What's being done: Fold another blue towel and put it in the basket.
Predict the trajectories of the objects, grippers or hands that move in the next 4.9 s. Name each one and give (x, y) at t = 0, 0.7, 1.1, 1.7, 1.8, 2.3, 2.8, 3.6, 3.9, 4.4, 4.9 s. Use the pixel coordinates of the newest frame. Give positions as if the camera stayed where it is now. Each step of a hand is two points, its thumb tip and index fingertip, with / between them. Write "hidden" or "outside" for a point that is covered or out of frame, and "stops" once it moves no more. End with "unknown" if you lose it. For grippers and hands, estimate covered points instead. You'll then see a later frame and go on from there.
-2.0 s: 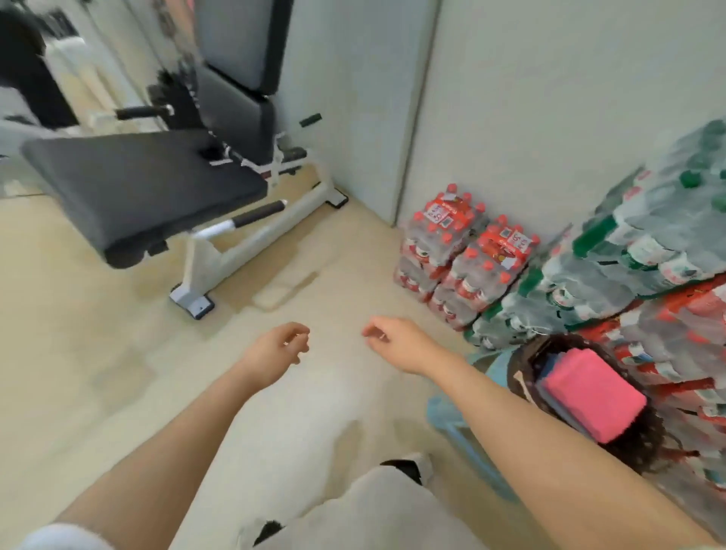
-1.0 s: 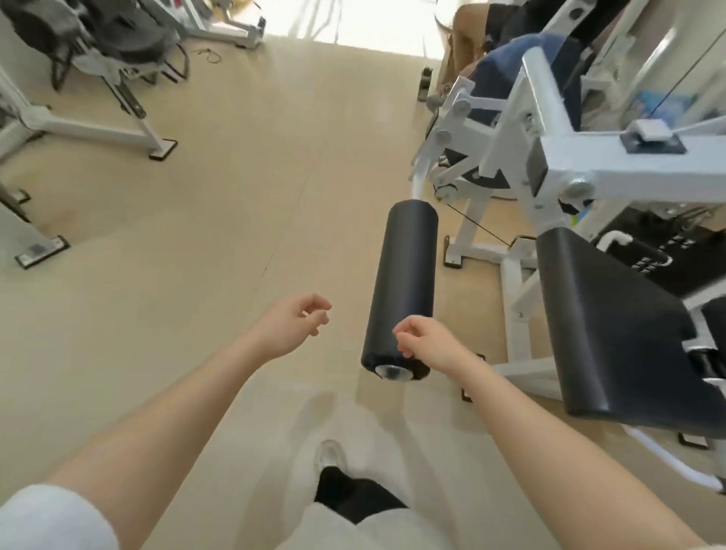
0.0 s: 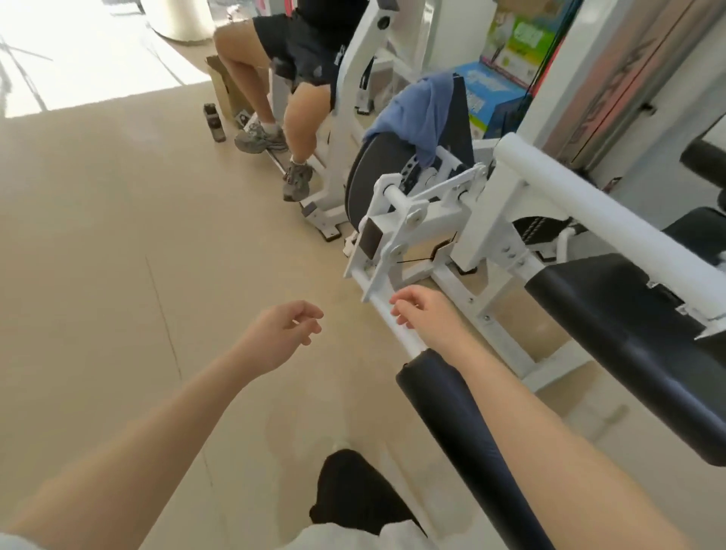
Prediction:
blue towel: (417, 113) (417, 113) (407, 107) (358, 156) (354, 159) (353, 301) (418, 389) (529, 383) (552, 379) (555, 458) (622, 503)
left hand: (310, 322)/(323, 318) (360, 130)/(371, 121) (382, 120)/(395, 109) (380, 138)/(390, 156) (381, 156)/(393, 162) (387, 280)/(408, 271) (424, 332)/(408, 342) (582, 368)/(553, 343) (623, 310)/(616, 327) (572, 433)/(566, 423) (705, 456)/outside
right hand: (398, 302)/(387, 302) (392, 131)/(421, 111) (408, 111)/(423, 121) (366, 131)/(390, 123) (365, 107)/(380, 108) (403, 310)/(410, 292) (488, 404)/(474, 403) (596, 358)/(589, 365) (590, 408)/(577, 425) (613, 451)/(600, 446) outside

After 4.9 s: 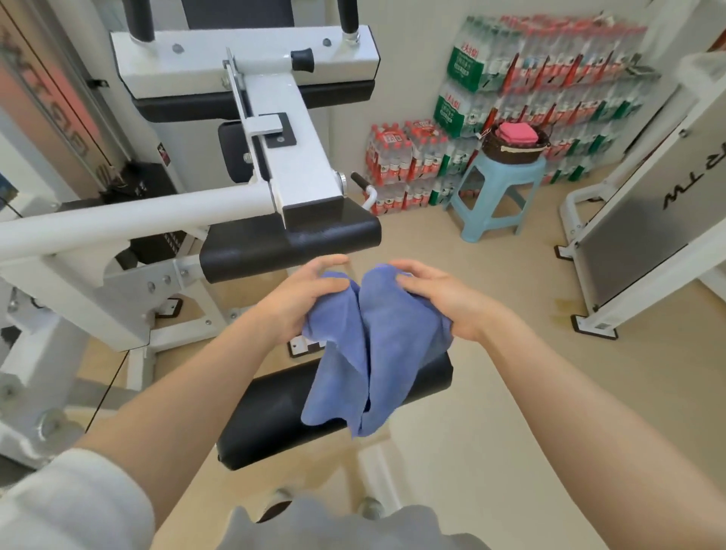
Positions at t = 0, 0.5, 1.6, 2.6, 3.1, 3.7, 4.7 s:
blue towel: (372, 342) (397, 356) (383, 369) (397, 403) (375, 373) (347, 354) (309, 260)
left hand: (354, 282)/(356, 262) (378, 316)/(377, 299) (338, 312)/(340, 341) (405, 349)/(405, 349) (283, 268)/(301, 292) (247, 284)/(256, 304) (222, 246)/(230, 254)
right hand: (391, 279)/(379, 268) (392, 305)/(396, 311) (392, 323)/(400, 333) (360, 336)/(378, 359) (428, 346)/(402, 352) (411, 334)/(422, 339) (407, 224)/(404, 224)

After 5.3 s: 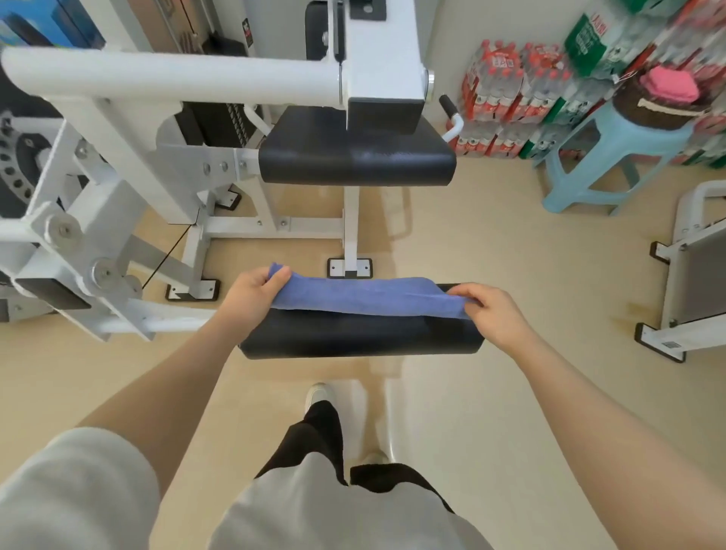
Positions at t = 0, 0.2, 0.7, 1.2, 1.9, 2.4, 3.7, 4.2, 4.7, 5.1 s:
blue towel: (369, 296) (371, 320) (363, 325) (358, 308) (361, 323) (363, 327) (367, 322) (367, 310) stops
left hand: (288, 268)/(292, 288) (301, 319)/(288, 343) (292, 334)/(286, 360) (286, 275)/(294, 293) (286, 322)/(295, 318) (297, 336)/(306, 344) (286, 304)/(281, 309) (293, 302)/(284, 292) (283, 329)/(280, 340) (340, 320)/(334, 295)
right hand: (470, 304)/(447, 297) (472, 340)/(461, 347) (460, 348)/(459, 357) (435, 275)/(425, 272) (446, 308)/(441, 313) (430, 320)/(427, 329) (422, 289)/(426, 292) (441, 295)/(445, 295) (451, 321)/(455, 327) (363, 305)/(371, 272)

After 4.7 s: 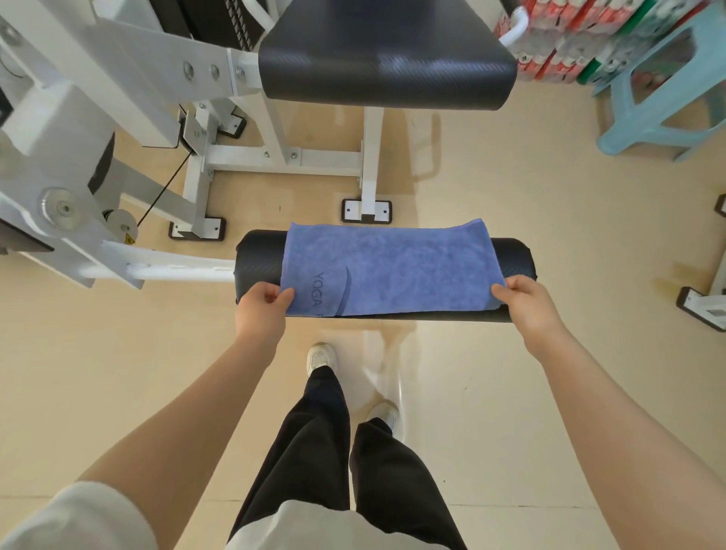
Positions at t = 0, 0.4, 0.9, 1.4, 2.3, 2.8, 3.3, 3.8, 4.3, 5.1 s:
blue towel: (391, 270) (390, 272) (388, 274) (387, 275) (337, 273) (330, 274) (333, 278) (400, 227) (649, 213) outside
left hand: (288, 287)/(284, 300) (357, 280)/(351, 248) (348, 322)/(336, 243) (410, 299)/(394, 227) (309, 250)/(328, 240) (293, 233)/(296, 245) (291, 236)/(286, 218) (368, 158)/(380, 199) (644, 164)/(641, 178) outside
right hand: (493, 286)/(499, 295) (387, 263)/(398, 222) (473, 272)/(503, 248) (478, 260)/(483, 265) (342, 253)/(336, 248) (305, 260)/(308, 218) (369, 256)/(386, 266) (444, 197)/(420, 183) outside/(670, 178) outside

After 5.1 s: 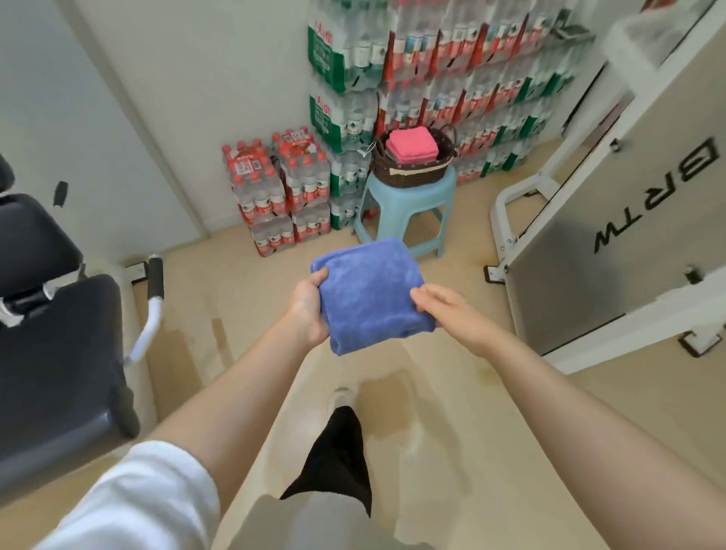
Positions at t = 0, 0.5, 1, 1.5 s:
blue towel: (372, 295) (401, 152) (433, 121) (416, 138)
left hand: (334, 269)/(354, 272) (378, 119)/(391, 126) (420, 113)/(416, 114) (401, 132)/(394, 132)
right hand: (408, 289)/(420, 313) (425, 134)/(412, 142) (445, 103)/(443, 112) (426, 127)/(427, 133)

